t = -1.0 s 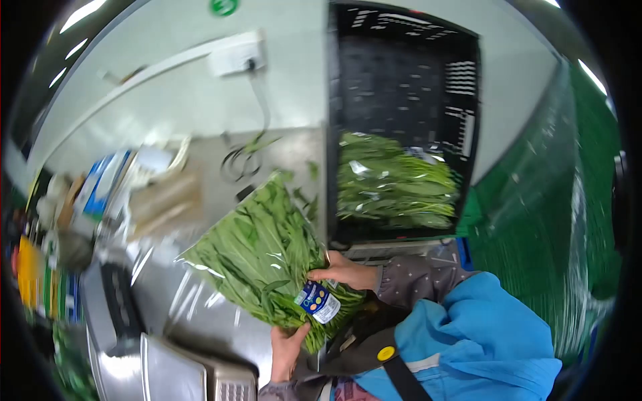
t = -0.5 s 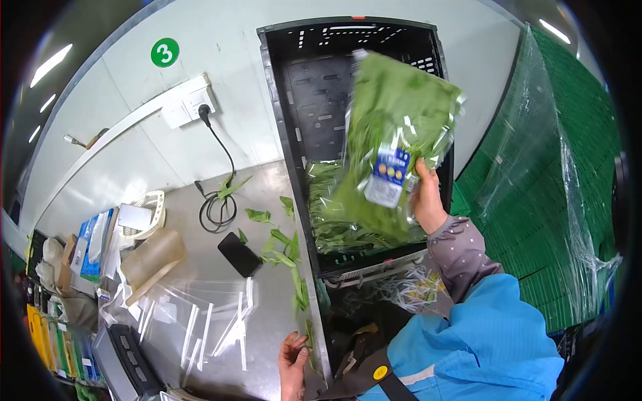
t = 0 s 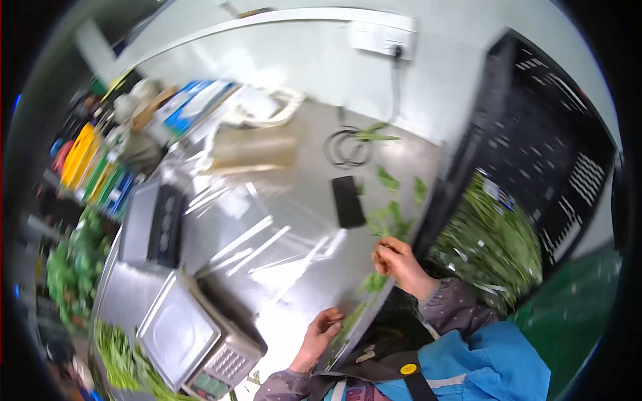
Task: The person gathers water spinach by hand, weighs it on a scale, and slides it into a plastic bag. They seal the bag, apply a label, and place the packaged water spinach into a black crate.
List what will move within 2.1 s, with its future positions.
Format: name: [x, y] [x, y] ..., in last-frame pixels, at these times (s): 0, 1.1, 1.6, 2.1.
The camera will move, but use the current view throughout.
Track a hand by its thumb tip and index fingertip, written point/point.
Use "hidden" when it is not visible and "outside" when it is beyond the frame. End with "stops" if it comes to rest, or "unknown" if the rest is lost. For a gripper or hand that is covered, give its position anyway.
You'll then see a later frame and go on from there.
left hand: [339, 325]/[337, 311] outside outside outside
right hand: [379, 247]/[375, 249] [248, 330]/[238, 327] outside/[180, 394] outside

